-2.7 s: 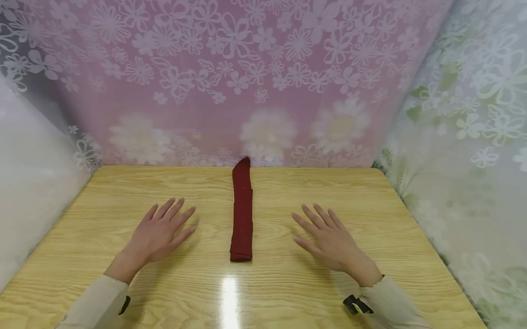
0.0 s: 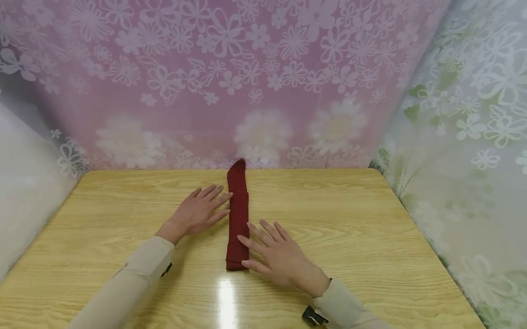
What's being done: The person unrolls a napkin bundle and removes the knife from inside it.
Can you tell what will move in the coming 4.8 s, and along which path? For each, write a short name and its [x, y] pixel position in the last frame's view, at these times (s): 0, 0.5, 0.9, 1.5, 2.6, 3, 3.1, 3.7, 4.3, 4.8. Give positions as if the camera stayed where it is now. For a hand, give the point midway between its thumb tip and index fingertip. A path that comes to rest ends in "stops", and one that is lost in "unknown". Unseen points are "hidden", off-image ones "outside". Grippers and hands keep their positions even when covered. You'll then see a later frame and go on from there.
left hand: [236, 202] [247, 202] [249, 204] stops

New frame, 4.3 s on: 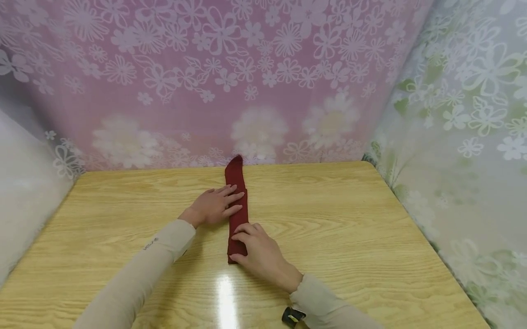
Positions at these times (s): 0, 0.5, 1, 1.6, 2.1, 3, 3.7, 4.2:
right hand: [238, 246] [237, 248] [238, 250] [236, 248] [239, 242] [268, 238] [280, 241] [283, 244]

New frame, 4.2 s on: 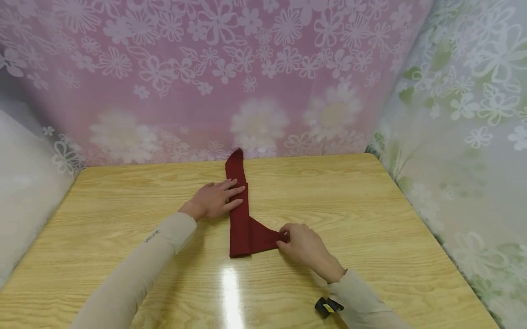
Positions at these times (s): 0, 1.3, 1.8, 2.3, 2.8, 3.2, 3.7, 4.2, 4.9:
dark red cloth napkin: [241, 216] [240, 216] [240, 216] [243, 216] [246, 217] [262, 216] [282, 215] [285, 215] [286, 220]

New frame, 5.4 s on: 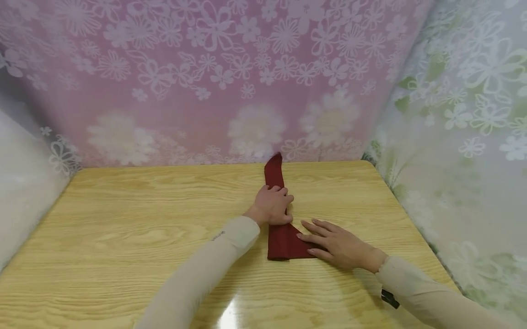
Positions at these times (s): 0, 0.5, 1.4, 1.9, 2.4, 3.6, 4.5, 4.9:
dark red cloth napkin: [279, 227] [281, 229] [277, 226] [273, 226] [266, 225] stops
left hand: [296, 208] [297, 208] [286, 206] [276, 204] [270, 206] [268, 207] [278, 204] [275, 208]

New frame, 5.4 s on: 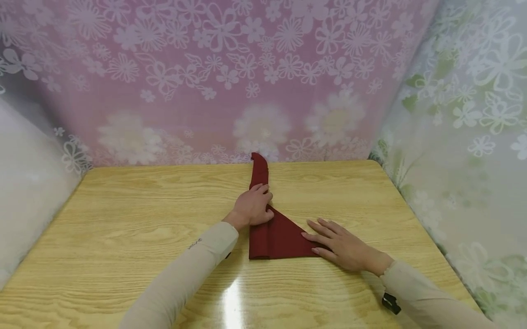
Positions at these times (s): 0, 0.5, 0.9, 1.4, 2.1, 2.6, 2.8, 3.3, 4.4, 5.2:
dark red cloth napkin: [269, 226] [269, 226] [268, 225] [267, 224] [258, 224] stops
left hand: [275, 204] [274, 206] [270, 205] [266, 205] [253, 201] [253, 206] [251, 207] unknown

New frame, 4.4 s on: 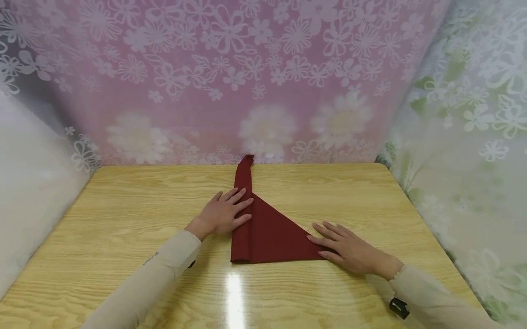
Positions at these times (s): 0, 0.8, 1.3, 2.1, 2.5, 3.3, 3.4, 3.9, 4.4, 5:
dark red cloth napkin: [261, 226] [262, 226] [261, 226] [256, 224] [249, 224] stops
left hand: [258, 208] [261, 206] [261, 207] [245, 204] [237, 206] [237, 207] unknown

